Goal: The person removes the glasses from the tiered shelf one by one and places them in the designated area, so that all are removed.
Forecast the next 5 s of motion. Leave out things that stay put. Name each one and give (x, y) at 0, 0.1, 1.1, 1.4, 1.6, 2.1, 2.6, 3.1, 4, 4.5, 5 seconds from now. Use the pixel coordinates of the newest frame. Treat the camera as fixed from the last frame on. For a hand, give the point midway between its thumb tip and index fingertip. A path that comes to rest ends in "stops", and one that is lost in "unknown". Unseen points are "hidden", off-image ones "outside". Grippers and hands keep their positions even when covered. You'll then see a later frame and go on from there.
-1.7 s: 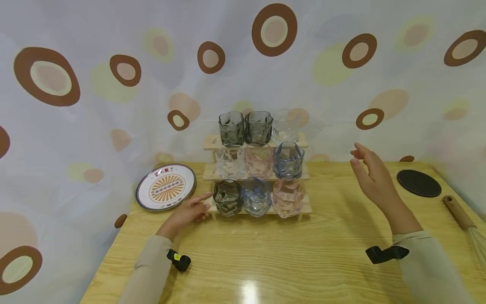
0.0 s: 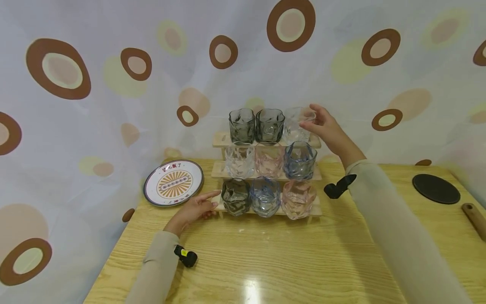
clear faceted glass: (298, 125) (299, 125) (299, 124) (305, 123) (315, 122) (339, 125) (342, 137) (336, 156) (329, 164) stops
right hand: (309, 114) (306, 115) (303, 115) (310, 114) (322, 114) (344, 117) (346, 130) (339, 146) (331, 155) (331, 155) (336, 156)

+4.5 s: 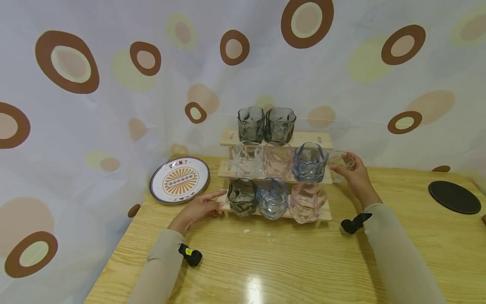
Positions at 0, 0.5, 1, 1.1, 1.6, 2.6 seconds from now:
right hand: (342, 157) (348, 158) (359, 154) (361, 153) (365, 140) (324, 108)

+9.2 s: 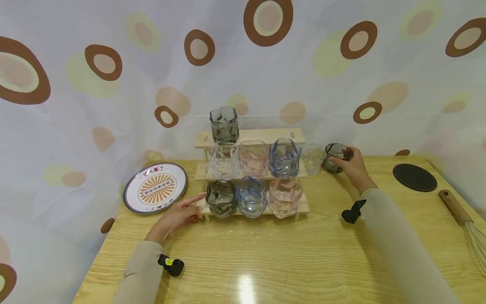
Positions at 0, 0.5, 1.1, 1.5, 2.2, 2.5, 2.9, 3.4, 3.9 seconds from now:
right hand: (339, 150) (342, 151) (351, 145) (356, 135) (327, 117) (305, 109) (278, 110) (249, 114) (236, 115)

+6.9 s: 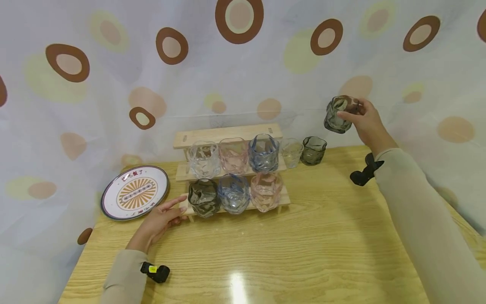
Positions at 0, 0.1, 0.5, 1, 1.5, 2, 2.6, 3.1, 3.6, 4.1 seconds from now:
smoky gray faceted glass: (340, 114) (340, 118) (340, 130) (335, 141) (331, 145) (330, 148) (331, 148) (335, 148) stops
right hand: (345, 106) (346, 110) (350, 124) (346, 135) (339, 141) (341, 143) (348, 142) (359, 131) (341, 128) (305, 135)

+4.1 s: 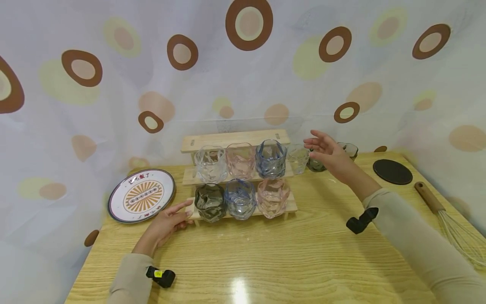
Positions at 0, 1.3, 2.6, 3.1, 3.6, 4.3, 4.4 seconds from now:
blue faceted glass: (271, 159) (271, 159) (286, 158) (313, 153) (318, 164) (305, 176) (305, 176)
right hand: (313, 141) (278, 150) (294, 150) (321, 145) (325, 157) (313, 169) (312, 169)

